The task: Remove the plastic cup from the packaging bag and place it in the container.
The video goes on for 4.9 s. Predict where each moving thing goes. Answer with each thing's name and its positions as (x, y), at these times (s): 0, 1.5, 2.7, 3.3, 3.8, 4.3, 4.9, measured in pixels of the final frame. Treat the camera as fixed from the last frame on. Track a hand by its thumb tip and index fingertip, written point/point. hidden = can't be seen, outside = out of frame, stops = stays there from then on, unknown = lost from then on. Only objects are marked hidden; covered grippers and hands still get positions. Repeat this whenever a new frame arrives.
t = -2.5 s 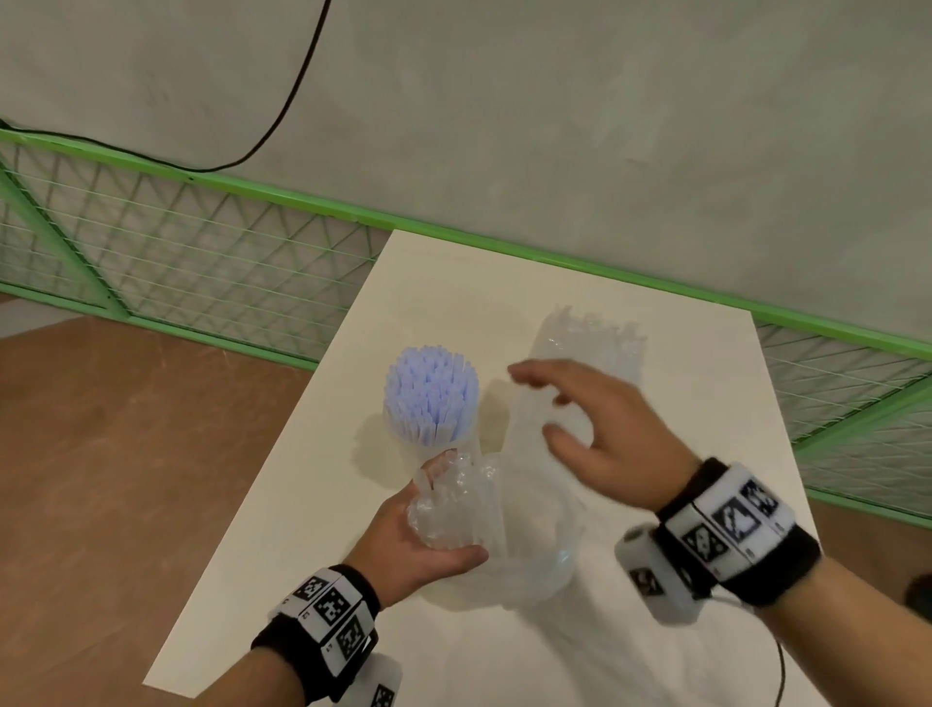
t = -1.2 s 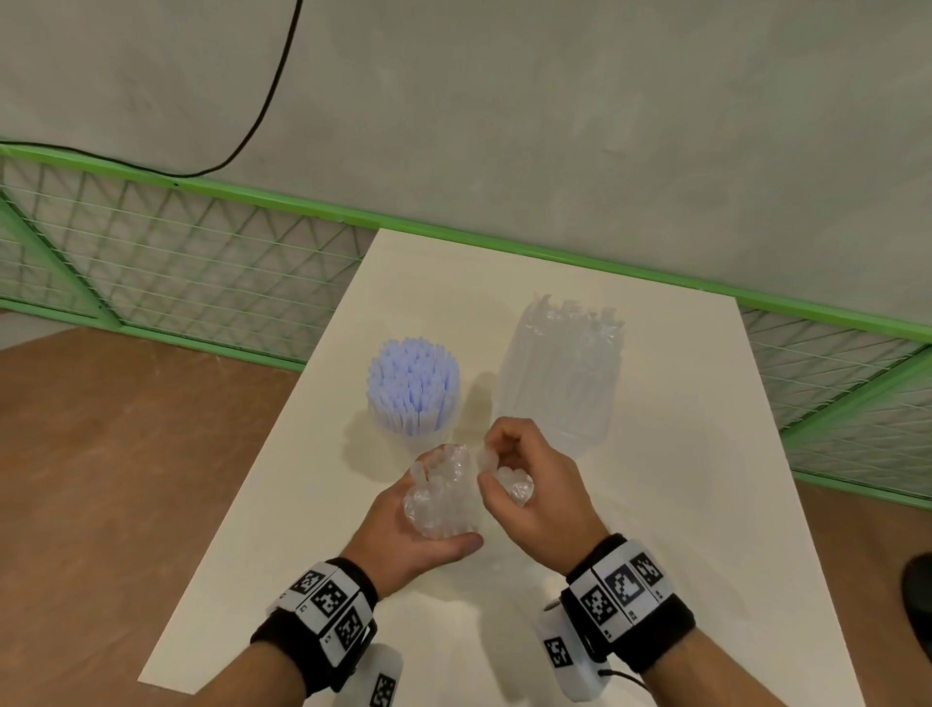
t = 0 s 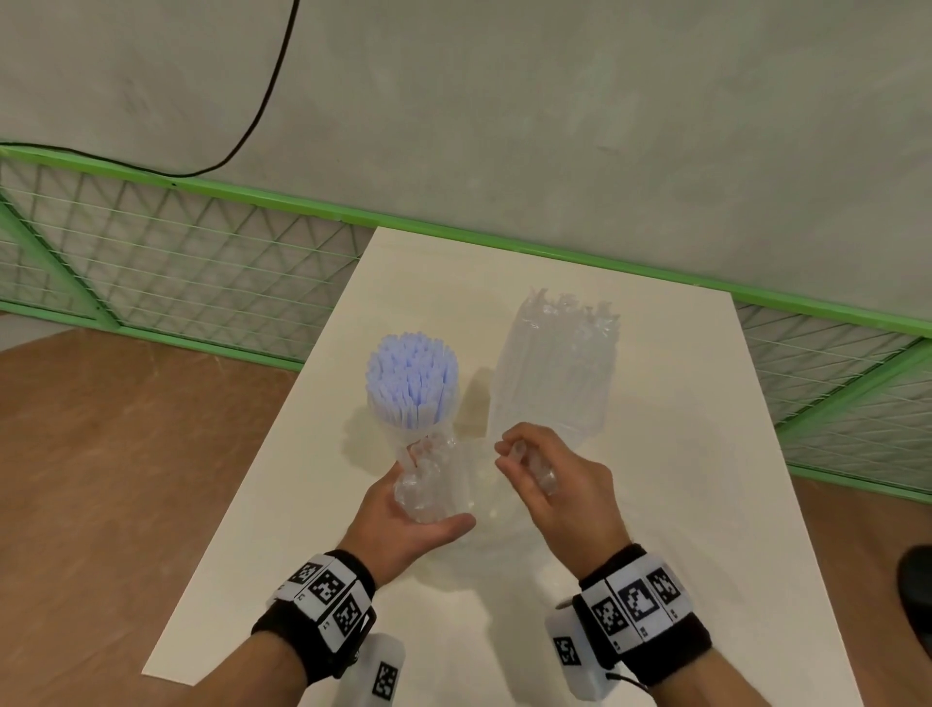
small bunch of clear plastic straws: hidden hidden hidden (490, 490) (523, 474) (553, 447) (608, 336)
left hand: (473, 521)/(446, 457) (471, 522)/(450, 456) (468, 526)/(454, 456) (459, 520)/(458, 475) (459, 507)/(456, 478) (467, 502)/(461, 474) (466, 502)/(465, 476)
right hand: (500, 464)/(505, 445) (536, 376)/(521, 322) (478, 481)/(442, 423) (463, 498)/(465, 477) (494, 461)/(491, 453) (534, 402)/(544, 390) (601, 275)/(603, 270)

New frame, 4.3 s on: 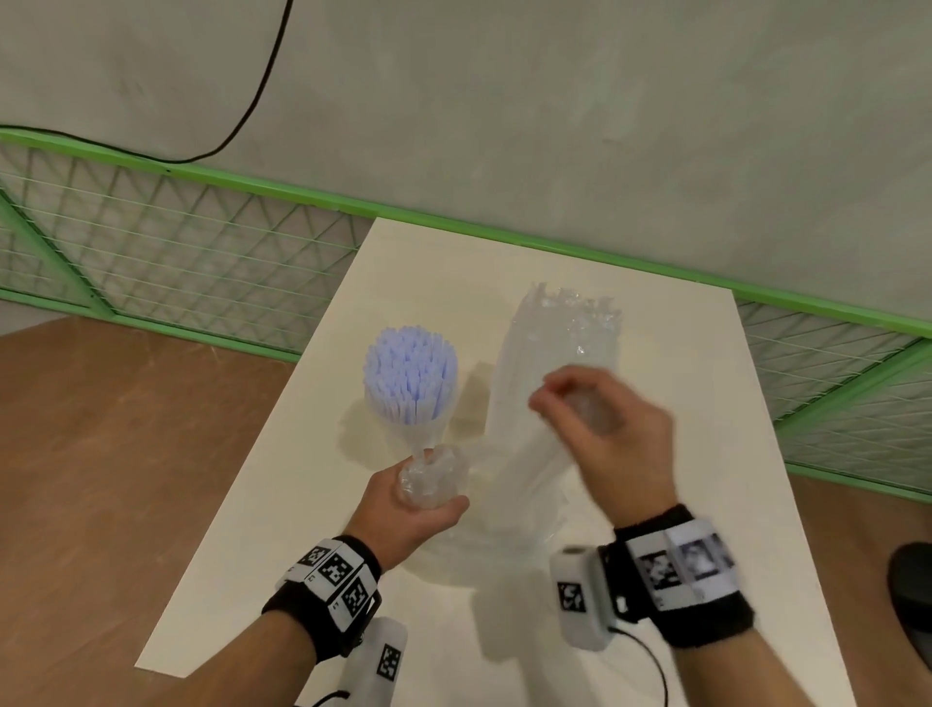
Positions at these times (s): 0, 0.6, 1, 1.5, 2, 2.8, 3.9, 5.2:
small bunch of clear plastic straws: (553, 445) (611, 333) hidden hidden hidden hidden hidden hidden
small bunch of clear plastic straws: hidden hidden hidden hidden hidden hidden (509, 464) (610, 302)
left hand: (465, 499)/(459, 470) (464, 498)/(463, 472) (464, 499)/(462, 471) (464, 498)/(460, 476) (468, 497)/(462, 469) (475, 507)/(457, 481) (454, 484)/(455, 483) (461, 476)/(449, 487)
right hand: (535, 399)/(545, 387) (605, 270)/(607, 265) (544, 378)/(530, 331) (510, 369)/(501, 332) (529, 343)/(503, 322) (434, 501)/(427, 440) (478, 455)/(478, 452) (574, 292)/(586, 285)

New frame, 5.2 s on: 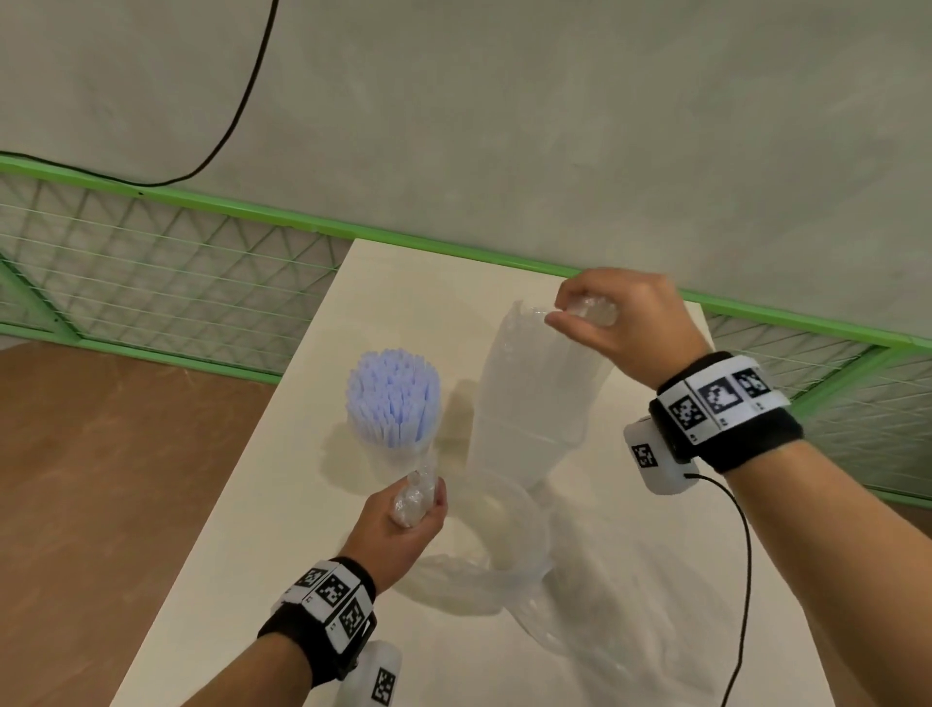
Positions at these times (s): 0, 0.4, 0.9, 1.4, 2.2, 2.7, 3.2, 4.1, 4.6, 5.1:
bundle of clear plastic straws: (415, 497) (415, 497) (414, 495) (414, 498) (413, 498) (423, 508) (553, 405) (549, 366) hidden hidden
left hand: (446, 497)/(434, 510) (445, 501)/(436, 511) (444, 502)/(439, 512) (442, 504)/(441, 509) (442, 503)/(443, 506) (479, 523)/(445, 493) (450, 505)/(453, 472) (489, 419)/(491, 398) (515, 433)/(542, 362) (489, 452)/(521, 398)
right hand: (550, 314)/(562, 307) (520, 398)/(506, 355) (483, 379)/(483, 362) (500, 390)/(504, 362) (495, 375)/(486, 340) (380, 548)/(375, 494) (575, 316)/(590, 325) (526, 345)/(532, 345) (545, 423)/(559, 362) (542, 465)/(541, 407)

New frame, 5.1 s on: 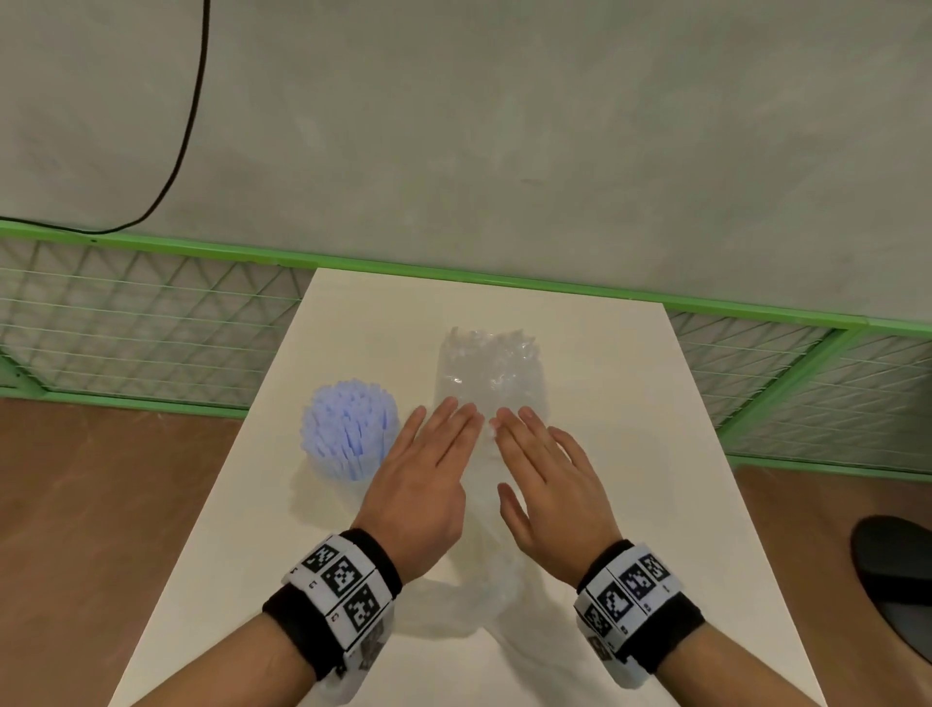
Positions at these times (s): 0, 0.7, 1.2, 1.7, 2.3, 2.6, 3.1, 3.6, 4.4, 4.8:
left hand: (448, 478)/(477, 420) (468, 442)/(468, 382) (478, 420)/(470, 385) (461, 375)/(453, 350) (475, 380)/(484, 320) (486, 389)/(483, 340) (484, 404)/(483, 384) (505, 403)/(502, 353) (481, 369)/(485, 332) (447, 466)/(435, 408)
right hand: (504, 485)/(499, 426) (507, 432)/(497, 416) (487, 394)/(483, 398) (500, 367)/(491, 355) (504, 377)/(511, 316) (507, 363)/(533, 328) (490, 357)/(487, 336) (500, 421)/(500, 372) (491, 363)/(496, 336) (551, 427)/(560, 393)

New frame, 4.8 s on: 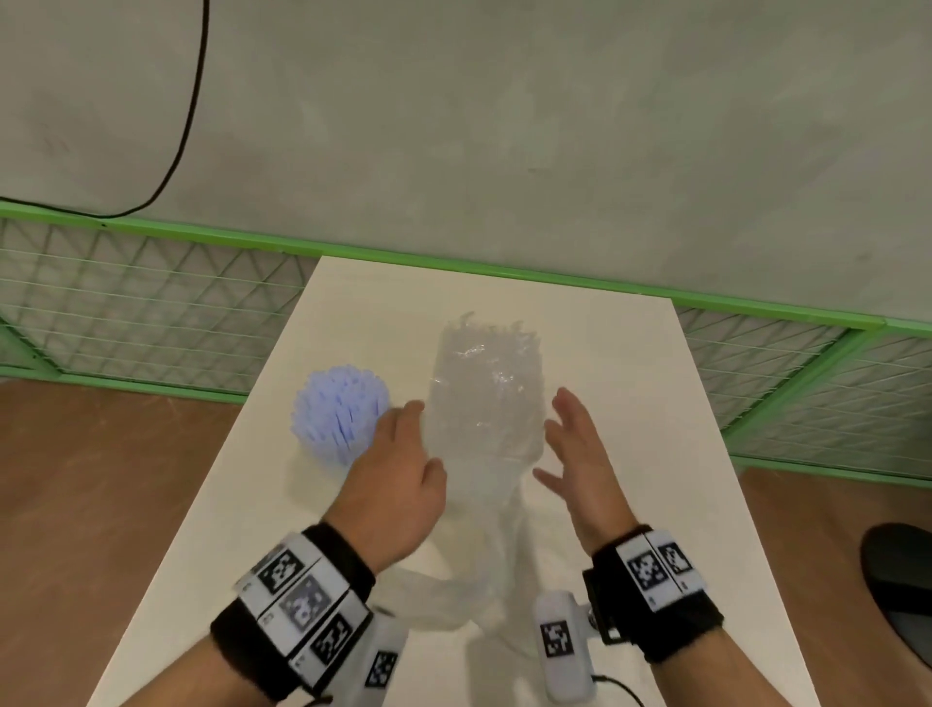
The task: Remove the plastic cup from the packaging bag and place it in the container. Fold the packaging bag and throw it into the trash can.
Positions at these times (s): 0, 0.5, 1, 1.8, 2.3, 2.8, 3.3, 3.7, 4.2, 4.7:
clear plastic packaging bag: (451, 576) (451, 576) (401, 572) (415, 537) (459, 540) (478, 470) (448, 480) (441, 444) (427, 453) (389, 434)
clear container of transparent straws: (485, 405) (480, 401) (474, 383) (474, 383) (474, 383) (474, 383) (474, 383) (474, 383) hidden hidden
left hand: (436, 454)/(427, 396) (429, 463)/(432, 398) (356, 543)/(378, 530) (412, 606)/(412, 519) (411, 461)/(425, 441) (307, 382)/(315, 371) (323, 472)/(300, 367) (317, 446)/(320, 405) (280, 556)/(306, 392) (242, 527)/(234, 354)
right hand: (544, 418)/(556, 384) (539, 408)/(544, 385) (449, 555)/(462, 542) (468, 477)/(474, 477) (588, 450)/(575, 423) (692, 378)/(690, 400) (592, 439)/(617, 450) (579, 443)/(628, 344) (539, 462)/(579, 362) (586, 500)/(575, 420)

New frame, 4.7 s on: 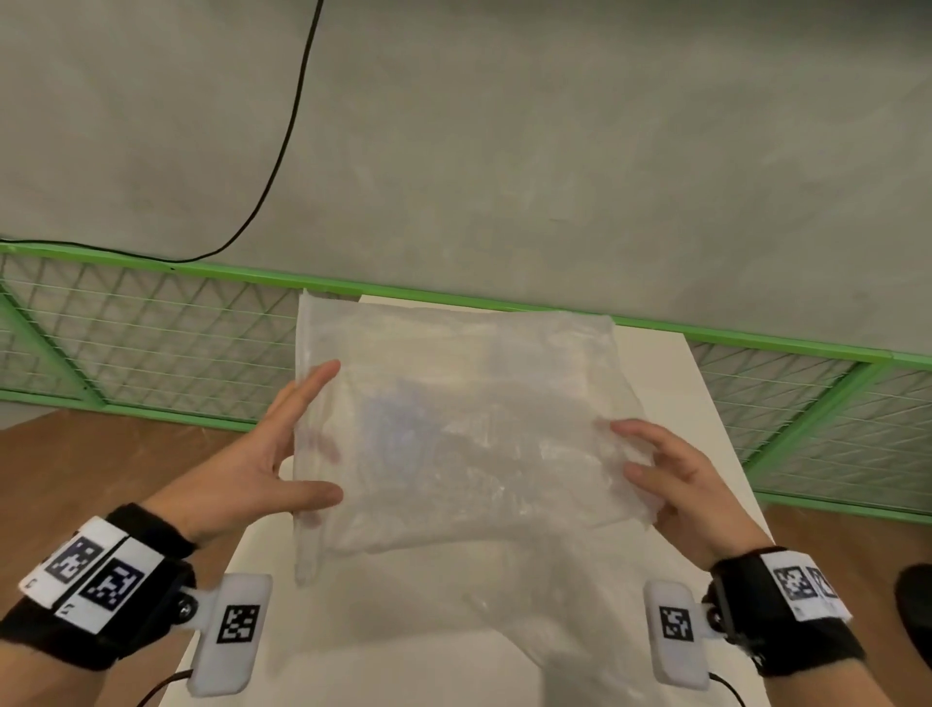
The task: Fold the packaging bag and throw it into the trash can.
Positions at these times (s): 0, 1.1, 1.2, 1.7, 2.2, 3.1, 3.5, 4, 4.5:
clear plastic packaging bag: (466, 426) (527, 442) (520, 440) (518, 454) (512, 481) (529, 425) (543, 447) (563, 470) (526, 425)
left hand: (339, 506)/(343, 364) (520, 494)/(482, 369) (544, 502)/(497, 371) (504, 481)/(499, 368) (467, 500)/(496, 377) (470, 473)/(478, 359) (464, 433)/(487, 424) (489, 457)/(492, 452) (479, 514)/(464, 410)
right hand: (623, 484)/(609, 424) (571, 467)/(540, 406) (548, 487)/(517, 428) (586, 502)/(564, 448) (609, 414)/(576, 381) (583, 414)/(560, 394) (600, 428)/(578, 418) (617, 418)/(605, 427) (595, 436)/(598, 339)

